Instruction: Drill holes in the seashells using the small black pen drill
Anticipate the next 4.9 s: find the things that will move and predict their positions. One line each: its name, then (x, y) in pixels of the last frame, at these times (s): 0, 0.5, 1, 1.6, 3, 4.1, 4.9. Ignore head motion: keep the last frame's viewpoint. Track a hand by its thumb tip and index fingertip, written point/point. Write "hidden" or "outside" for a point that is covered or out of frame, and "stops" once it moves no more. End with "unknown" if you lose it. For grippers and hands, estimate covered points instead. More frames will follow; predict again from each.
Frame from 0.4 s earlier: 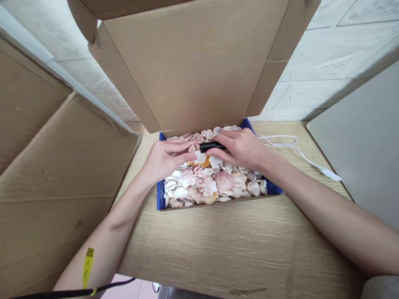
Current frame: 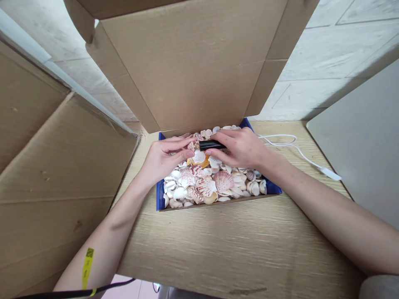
small black pen drill with white cord: (216, 145) (216, 144) (216, 144) (216, 143) (218, 137) (218, 131) (217, 134)
small white-pink scallop shell: (191, 147) (190, 147) (190, 147) (188, 145) (181, 137) (187, 141) (186, 142)
left hand: (197, 152)/(198, 138) (196, 151)/(199, 137) (197, 150)/(199, 137) (196, 151)/(196, 137) (186, 140)/(186, 127) (191, 143)/(195, 135) (191, 143)/(195, 133)
right hand: (207, 152)/(212, 143) (207, 151)/(213, 143) (207, 152)/(213, 143) (207, 150)/(214, 141) (207, 144)/(216, 136) (211, 139)/(213, 123) (209, 143)/(215, 129)

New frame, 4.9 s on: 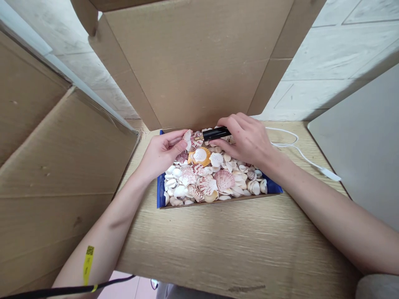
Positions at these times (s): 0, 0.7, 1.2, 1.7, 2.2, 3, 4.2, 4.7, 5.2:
left hand: (193, 141)/(197, 131) (194, 143)/(196, 130) (197, 147)/(200, 133) (194, 142)/(192, 128) (193, 142)/(193, 129) (192, 141)/(193, 129) (198, 148)/(200, 135) (196, 145)/(198, 133) (195, 145)/(199, 132)
right hand: (211, 142)/(217, 127) (209, 146)/(218, 137) (213, 141)/(215, 129) (210, 141)/(218, 128) (210, 142)/(218, 128) (209, 145)/(217, 134) (213, 140)/(214, 126) (212, 143)/(220, 137) (212, 141)/(215, 126)

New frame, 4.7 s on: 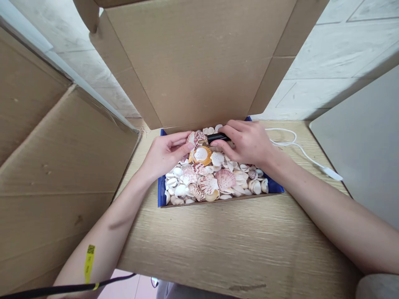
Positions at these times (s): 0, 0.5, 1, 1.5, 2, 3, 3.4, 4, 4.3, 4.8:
left hand: (197, 144)/(199, 132) (196, 144)/(200, 131) (195, 143)/(197, 128) (201, 150)/(201, 134) (202, 151)/(201, 135) (192, 138)/(191, 126) (193, 140)/(191, 126) (193, 139)/(193, 127) (191, 138)/(194, 128) (194, 141)/(195, 128)
right hand: (213, 142)/(221, 136) (213, 140)/(216, 125) (212, 141)/(219, 131) (208, 150)/(215, 139) (208, 151)/(216, 139) (212, 137)/(220, 130) (211, 139)/(220, 130) (213, 140)/(217, 127) stops

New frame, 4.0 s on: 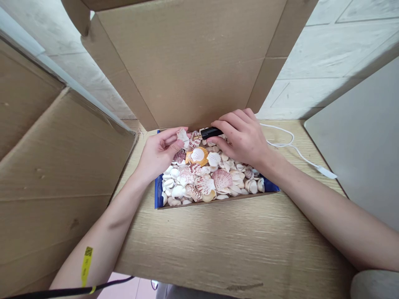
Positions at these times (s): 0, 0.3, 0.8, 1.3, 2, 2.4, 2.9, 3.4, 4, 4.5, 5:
left hand: (189, 140)/(189, 128) (186, 139)/(189, 129) (189, 142)/(191, 129) (190, 144)/(193, 133) (193, 146)/(195, 136) (192, 144)/(194, 131) (195, 147)/(198, 135) (191, 143)/(192, 131) (188, 143)/(189, 131) (189, 143)/(189, 130) (191, 144)/(193, 132)
right hand: (208, 141)/(212, 128) (206, 142)/(213, 128) (206, 141)/(212, 128) (207, 142)/(212, 130) (207, 143)/(210, 129) (206, 145)/(214, 137) (208, 148)/(205, 132) (207, 143)/(210, 129) (207, 141)/(214, 127) stops

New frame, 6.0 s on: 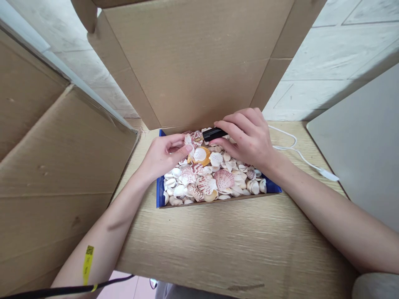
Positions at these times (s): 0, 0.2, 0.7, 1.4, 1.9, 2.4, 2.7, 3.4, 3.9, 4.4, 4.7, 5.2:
small black pen drill with white cord: (219, 132) (219, 131) (221, 138) (216, 135) (219, 142) (218, 143) (216, 144) (215, 143) (219, 132) stops
left hand: (197, 149)/(199, 139) (197, 148)/(199, 138) (196, 147)/(198, 137) (200, 149)/(202, 141) (199, 150)/(199, 140) (199, 153)/(196, 144) (201, 154)/(197, 145) (199, 150)/(197, 139) (196, 143)/(195, 135) (191, 140)/(192, 132) (191, 141)/(192, 131) (194, 143)/(194, 133)
right hand: (213, 140)/(216, 127) (213, 140)/(214, 125) (212, 139)/(219, 139) (211, 144)/(213, 129) (209, 147)/(217, 142) (208, 150)/(215, 141) (207, 153)/(214, 141) (207, 152)/(214, 141) (210, 140)/(215, 129) (211, 137)/(217, 129) (212, 137)/(215, 128) (213, 137)/(213, 126)

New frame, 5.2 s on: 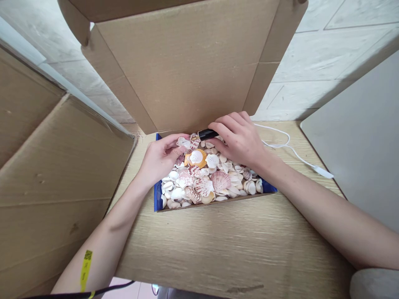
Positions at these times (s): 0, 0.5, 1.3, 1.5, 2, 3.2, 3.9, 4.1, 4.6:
small black pen drill with white cord: (214, 132) (216, 139) (214, 135) (216, 137) (213, 135) (213, 136) (214, 137) (214, 139) (213, 143)
left hand: (189, 146)/(190, 137) (191, 148)/(190, 139) (191, 149)/(192, 140) (190, 149)/(191, 142) (190, 148)/(191, 139) (192, 148)/(194, 139) (192, 150)/(192, 137) (192, 151)/(192, 136) (194, 153)/(194, 138)
right hand: (208, 139)/(208, 129) (207, 142)/(212, 136) (208, 141)/(210, 132) (206, 144)/(212, 135) (207, 145)/(208, 132) (207, 146)/(207, 132) (206, 146)/(209, 133) (205, 150)/(210, 136) (203, 154)/(208, 140)

